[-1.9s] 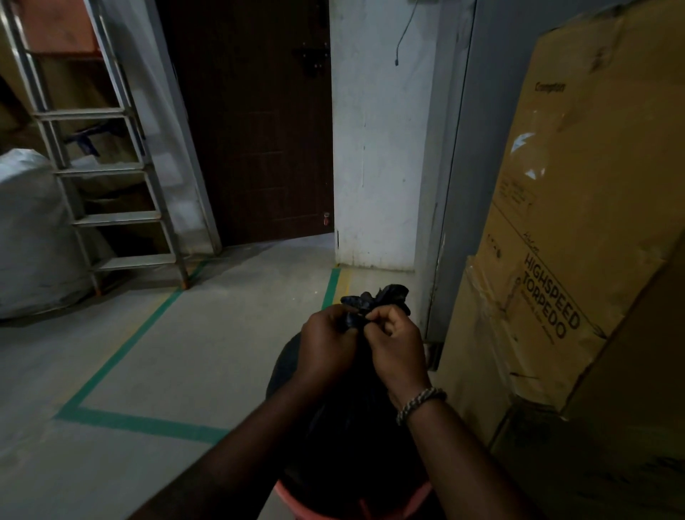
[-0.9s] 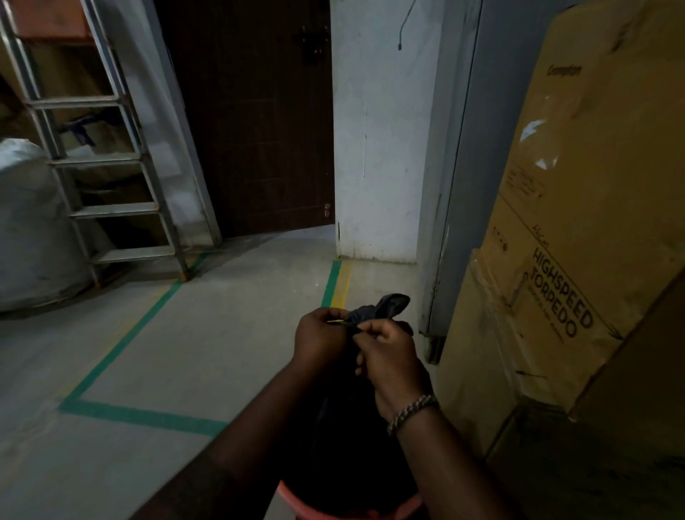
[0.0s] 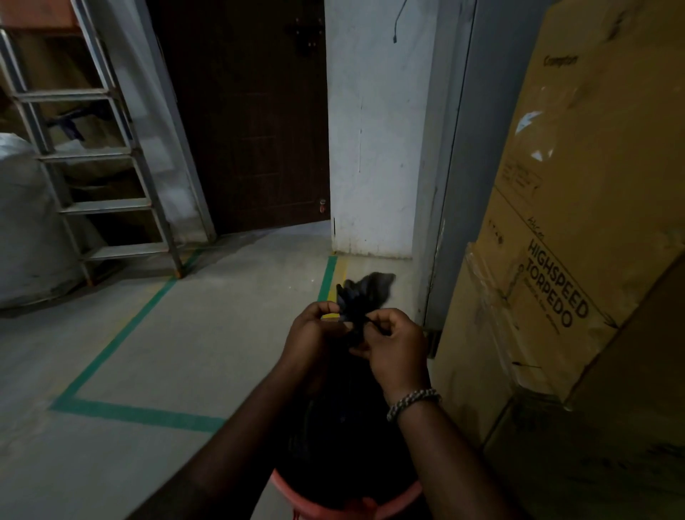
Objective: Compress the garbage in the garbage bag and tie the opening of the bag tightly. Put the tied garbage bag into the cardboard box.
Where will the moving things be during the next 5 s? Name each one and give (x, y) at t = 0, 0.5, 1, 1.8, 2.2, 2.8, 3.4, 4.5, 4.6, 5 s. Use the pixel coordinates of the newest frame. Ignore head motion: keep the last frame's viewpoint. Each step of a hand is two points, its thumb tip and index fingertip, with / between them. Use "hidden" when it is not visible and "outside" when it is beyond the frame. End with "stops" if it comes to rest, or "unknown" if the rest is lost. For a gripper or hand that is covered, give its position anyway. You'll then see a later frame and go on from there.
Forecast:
filled black garbage bag: (345, 427) (347, 422) (361, 421) (363, 267) (346, 171) (509, 104) outside hidden hidden hidden
left hand: (347, 334)/(345, 316) (348, 323)/(336, 306) (356, 277)/(349, 265) outside unknown
right hand: (364, 324)/(362, 321) (353, 332)/(353, 319) (374, 273)/(374, 275) outside unknown

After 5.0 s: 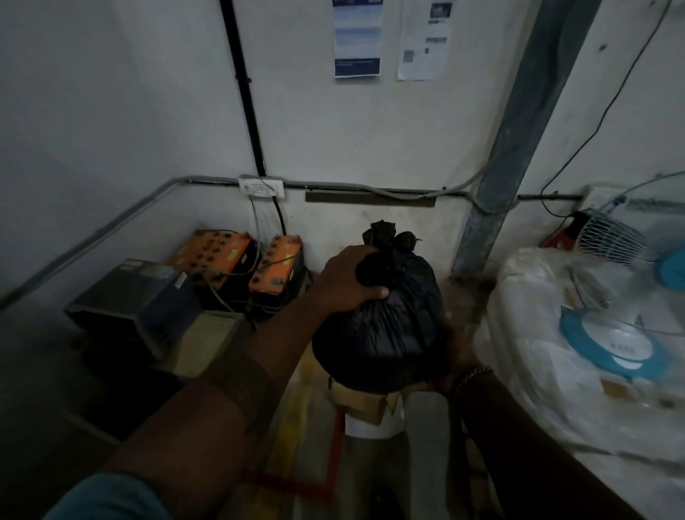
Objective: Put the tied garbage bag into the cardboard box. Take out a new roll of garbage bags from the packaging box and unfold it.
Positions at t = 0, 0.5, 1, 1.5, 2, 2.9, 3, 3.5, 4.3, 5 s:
filled black garbage bag: (383, 322) (385, 319) (368, 363) (368, 363) (368, 363) hidden hidden hidden hidden hidden
left hand: (388, 293)/(376, 251) (393, 259)/(383, 234) (393, 269)/(389, 249) (375, 275)/(368, 255) (270, 277)/(242, 259) unknown
right hand: (439, 315)/(404, 321) (421, 273)/(399, 279) (418, 270)/(398, 277) (381, 262)/(376, 276) (266, 252)/(261, 261) unknown

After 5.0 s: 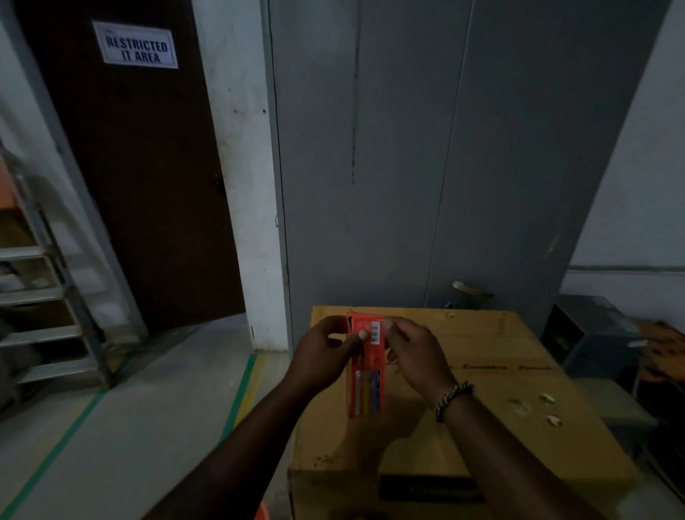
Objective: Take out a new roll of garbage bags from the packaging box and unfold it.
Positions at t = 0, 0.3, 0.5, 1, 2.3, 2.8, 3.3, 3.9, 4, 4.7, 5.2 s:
red garbage bag packaging box: (366, 365) (379, 361) (387, 344) (396, 319) (391, 308) (392, 339) (382, 351) (387, 348) (381, 347) stops
left hand: (367, 331)/(352, 318) (376, 320)/(367, 318) (374, 320)/(376, 311) (377, 342)/(372, 318) (404, 360)/(398, 320) (371, 348)/(374, 320) (375, 344)/(368, 328) (362, 339)/(369, 331) (365, 338)/(366, 328) (373, 361)/(369, 329) (375, 362)/(374, 330)
right hand: (388, 320)/(379, 323) (389, 317)/(386, 313) (388, 322)/(390, 302) (389, 335)/(372, 315) (403, 355)/(412, 346) (399, 364)/(396, 353) (386, 357)/(388, 347) (382, 348)/(385, 336) (389, 342)/(393, 334) (386, 347)/(380, 327) (385, 345)/(383, 342)

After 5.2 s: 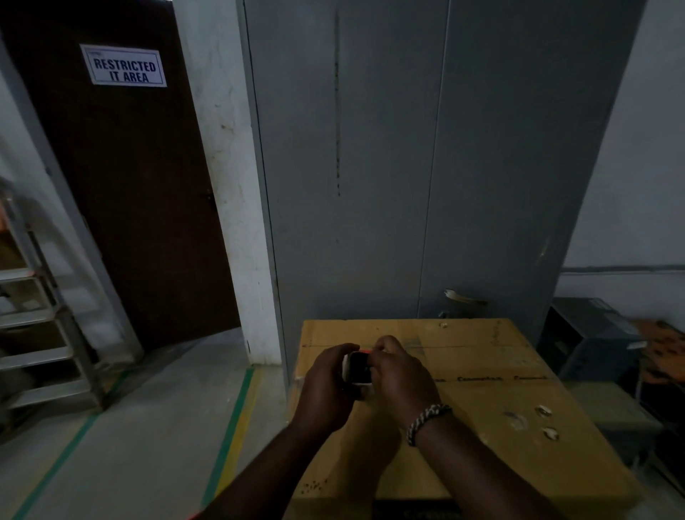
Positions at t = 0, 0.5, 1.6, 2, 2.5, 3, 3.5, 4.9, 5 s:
red garbage bag packaging box: (359, 367) (352, 371) (341, 365) (358, 404) (347, 406) stops
empty black garbage bag: (361, 368) (357, 372) (368, 378) (352, 359) (340, 359) (324, 330) (304, 346) (266, 376) (268, 381)
left hand: (362, 380)/(360, 347) (363, 380)/(360, 349) (356, 408)/(356, 367) (366, 443)/(356, 405) (343, 433)/(341, 400) (310, 364)/(335, 369) (313, 354)/(324, 341) (253, 316)/(278, 320) (262, 319)/(287, 327)
right hand: (372, 362)/(370, 359) (361, 386)/(362, 361) (394, 352)/(377, 351) (389, 343)/(375, 339) (377, 344)/(363, 339) (374, 334)/(363, 317) (336, 351)/(326, 340) (274, 339)/(271, 303) (275, 336)/(268, 304)

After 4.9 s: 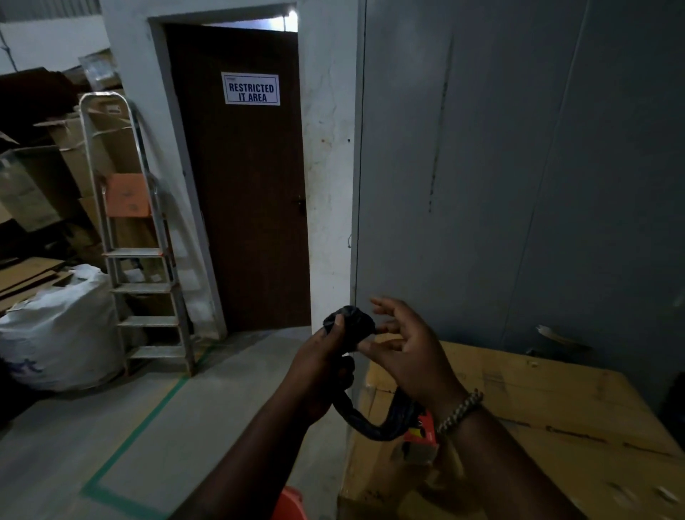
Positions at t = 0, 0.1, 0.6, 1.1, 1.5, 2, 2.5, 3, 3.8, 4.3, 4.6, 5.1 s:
empty black garbage bag: (351, 375) (353, 381) (367, 380) (359, 390) (337, 402) (362, 393) (355, 388) (366, 359) (372, 414) (356, 404) (366, 405) (367, 400)
left hand: (346, 317)/(366, 325) (354, 321)/(374, 333) (374, 345)/(370, 301) (354, 301)/(362, 304) (363, 318)/(373, 331) (375, 342)/(383, 303) (374, 315)/(372, 337) (389, 359)/(380, 350) (357, 308)/(360, 317) (348, 300)/(343, 314) (370, 323)/(372, 309) (383, 327)/(383, 297)
right hand: (363, 342)/(364, 308) (363, 339)/(361, 309) (382, 304)/(371, 304) (366, 343)/(363, 308) (380, 312)/(370, 301) (393, 300)/(374, 320) (374, 351)/(369, 291) (398, 319)/(390, 305) (370, 351)/(371, 329) (364, 349)/(364, 323) (387, 320)/(386, 303) (395, 307)/(389, 316)

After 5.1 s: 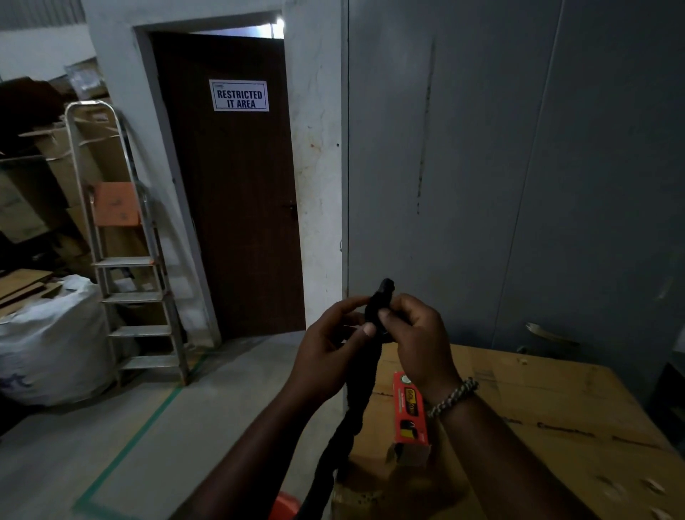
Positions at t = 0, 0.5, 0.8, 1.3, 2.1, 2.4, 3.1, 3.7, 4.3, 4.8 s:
empty black garbage bag: (356, 402) (345, 397) (335, 400) (347, 403) (355, 404) (352, 392) (356, 371) (364, 362) (364, 370) (342, 357)
left hand: (370, 329)/(370, 299) (344, 308)/(354, 319) (341, 309)/(347, 317) (364, 329)/(356, 314) (367, 330)/(369, 325) (352, 323)/(341, 335) (347, 306)/(346, 301) (331, 309)/(332, 307) (316, 335)/(323, 309) (287, 295)/(297, 292)
right hand: (383, 309)/(377, 318) (376, 318)/(372, 326) (370, 314)/(365, 317) (385, 301)/(386, 311) (392, 311)/(382, 302) (386, 320)/(386, 320) (392, 308)/(385, 310) (411, 299)/(420, 309) (418, 297)/(424, 304) (396, 349)/(397, 335)

